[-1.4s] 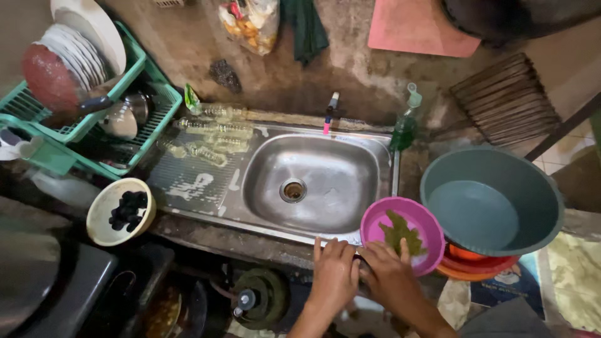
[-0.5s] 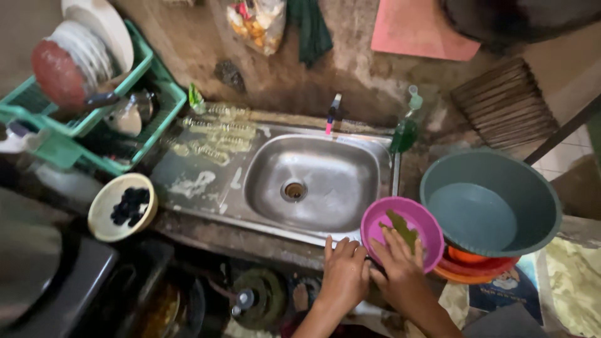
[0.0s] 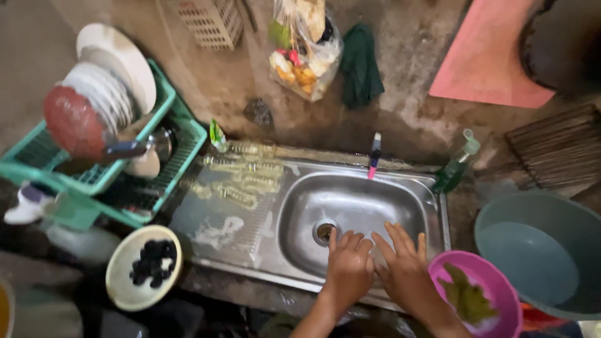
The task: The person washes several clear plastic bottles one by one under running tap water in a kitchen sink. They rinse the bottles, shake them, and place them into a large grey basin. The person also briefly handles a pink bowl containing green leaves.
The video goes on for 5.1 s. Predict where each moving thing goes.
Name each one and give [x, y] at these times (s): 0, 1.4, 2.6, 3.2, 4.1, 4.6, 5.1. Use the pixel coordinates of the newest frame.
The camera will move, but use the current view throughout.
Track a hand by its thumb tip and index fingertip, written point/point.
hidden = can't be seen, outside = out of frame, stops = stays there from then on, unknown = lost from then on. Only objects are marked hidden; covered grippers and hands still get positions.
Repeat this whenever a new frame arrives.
pink bowl with green leaves: [474, 296] [467, 305] [240, 248] [242, 238] stops
clear plastic bottle: [235, 195] [235, 195] [235, 195] [235, 195] [232, 188] [313, 189] [368, 200]
left hand: [370, 257]/[370, 245] [364, 243]/[366, 236] [218, 254]/[204, 247] [261, 195]/[258, 192] [241, 188]/[212, 200] [319, 191]/[307, 190] [372, 196]/[371, 199]
right hand: [378, 267]/[373, 233] [443, 283]/[445, 267] [345, 221]/[348, 210] [323, 209]/[329, 200] [268, 199]/[270, 192] [356, 163]/[360, 150] [387, 162]/[389, 161]

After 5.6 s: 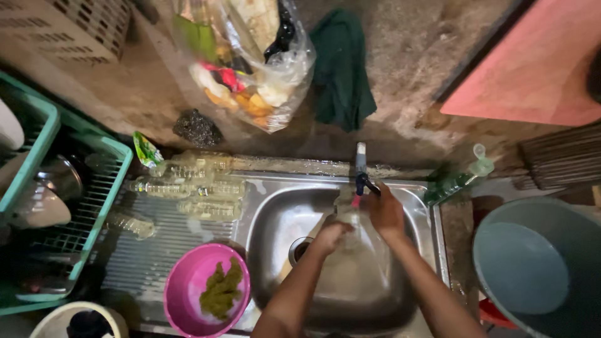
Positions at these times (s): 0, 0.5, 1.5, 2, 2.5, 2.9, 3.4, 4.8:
large grey basin: [542, 268] [542, 268] [542, 268] [542, 268] [542, 268] [542, 268] [542, 268] [567, 273]
clear plastic bottle: [348, 228] [341, 238] [336, 221] [353, 242] [355, 243] [355, 240] [351, 240] [376, 290]
black tap handle: [369, 185] [365, 191] [365, 191] [365, 191] [365, 191] [367, 190] [355, 174] [355, 174]
left hand: [352, 229]/[342, 217] [352, 245]/[337, 224] [328, 208]/[344, 215] [360, 238]/[349, 216] [361, 234]/[350, 212] [365, 229]/[351, 208] [361, 237]/[354, 209] [371, 266]/[388, 277]
right hand: [371, 196]/[377, 187] [340, 218]/[341, 213] [342, 222]/[347, 213] [357, 256]/[365, 235] [355, 252]/[361, 233] [374, 200]/[372, 193] [373, 200]/[373, 201] [523, 289]/[528, 288]

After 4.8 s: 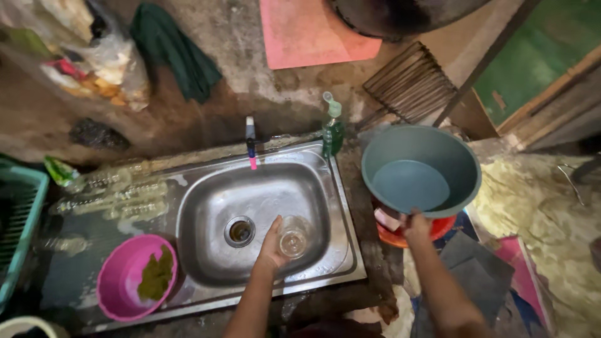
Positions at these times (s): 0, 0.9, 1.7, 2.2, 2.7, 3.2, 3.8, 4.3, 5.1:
large grey basin: [421, 172] [349, 203] [288, 219] [253, 209] [252, 213] [252, 213] [252, 213] [252, 213] [266, 214]
clear plastic bottle: [293, 238] [248, 223] [211, 240] [223, 239] [217, 233] [232, 226] [267, 183] [270, 184] [237, 225]
black tap handle: [252, 146] [252, 146] [252, 146] [252, 146] [252, 146] [250, 144] [233, 144] stops
left hand: [279, 216]/[298, 222] [230, 202]/[253, 206] [188, 224]/[209, 222] [184, 229]/[203, 225] [194, 226]/[198, 223] [218, 212]/[215, 207] [279, 191]/[267, 173] [282, 194]/[272, 176] [228, 203]/[234, 208]
right hand: [412, 202]/[418, 201] [415, 239]/[414, 243] [352, 222]/[357, 220] [306, 206]/[307, 199] [266, 153]/[264, 132] [272, 151]/[271, 148] [263, 177]/[263, 172] [270, 178]/[271, 168] [298, 179]/[313, 171]

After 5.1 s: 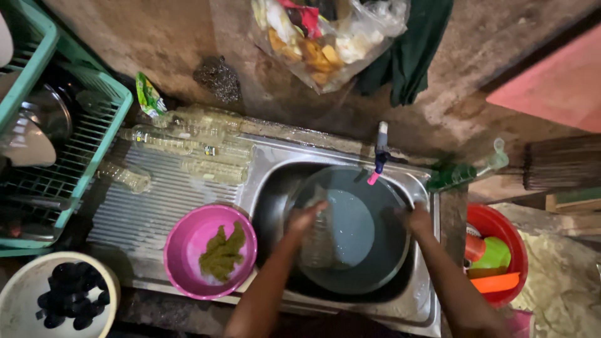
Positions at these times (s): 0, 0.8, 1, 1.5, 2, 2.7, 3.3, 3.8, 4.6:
large grey basin: [349, 230] [344, 232] [343, 224] [347, 236] [400, 268] [466, 267] [432, 221] [425, 227] [473, 230]
clear plastic bottle: [318, 230] [317, 232] [310, 235] [267, 222] [284, 233] [342, 225] [337, 232] [334, 233] [320, 213]
left hand: [322, 205]/[315, 207] [309, 194]/[319, 204] [302, 195]/[312, 201] [248, 187]/[274, 192] [265, 212]/[286, 213] [334, 212]/[347, 211] [349, 245]/[345, 226] [349, 237]/[341, 220] [312, 203]/[324, 202]
right hand: [394, 208]/[410, 206] [383, 244]/[384, 237] [378, 243]/[382, 235] [411, 246]/[407, 245] [468, 261]/[474, 250] [531, 303]/[566, 312] [487, 305]/[507, 314] [477, 309]/[491, 318] [545, 286]/[560, 283]

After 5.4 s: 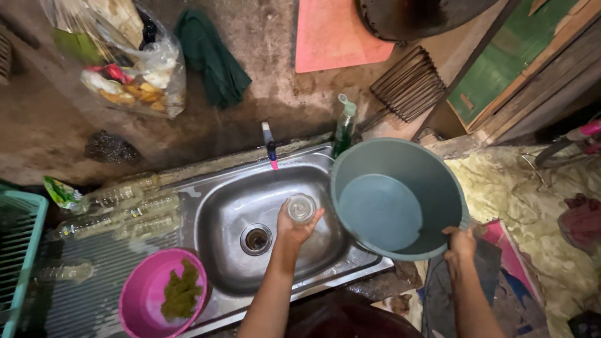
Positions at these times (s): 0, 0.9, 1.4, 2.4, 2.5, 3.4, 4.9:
clear plastic bottle: [300, 208] [285, 223] [284, 194] [283, 189] [284, 187] [287, 192] [374, 212]
left hand: [288, 199]/[299, 197] [284, 223]/[280, 202] [290, 202]/[275, 185] [273, 179]/[287, 181] [274, 176]/[290, 179] [270, 189]/[291, 184] [351, 217]/[349, 204]
right hand: [446, 228]/[453, 218] [335, 171]/[339, 163] [289, 148]/[288, 139] [285, 181]/[285, 180] [288, 179]/[288, 178] [285, 176]/[283, 162] [386, 218]/[411, 209]

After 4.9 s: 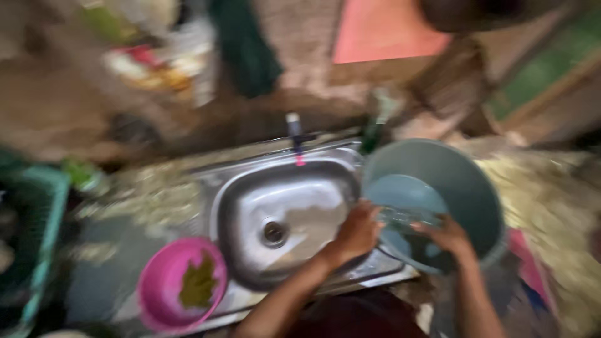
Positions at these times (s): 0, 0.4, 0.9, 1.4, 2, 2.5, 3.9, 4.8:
clear plastic bottle: [169, 214] [169, 214] [169, 214] [165, 218] [295, 192] [307, 193] [311, 180] [311, 195]
black tap handle: [300, 140] [300, 140] [300, 140] [300, 140] [302, 139] [309, 144] [320, 147] [320, 147]
left hand: [382, 225]/[380, 212] [317, 213]/[311, 200] [210, 208]/[204, 215] [184, 205]/[171, 228] [305, 214]/[284, 198] [308, 215]/[294, 198] [301, 170]/[317, 178] [321, 197]/[307, 177]
right hand: [415, 226]/[441, 218] [376, 197]/[382, 181] [237, 219]/[237, 212] [228, 213]/[230, 213] [308, 140]/[308, 128] [319, 151]/[316, 143] [314, 184]/[329, 171] [318, 189]/[321, 179]

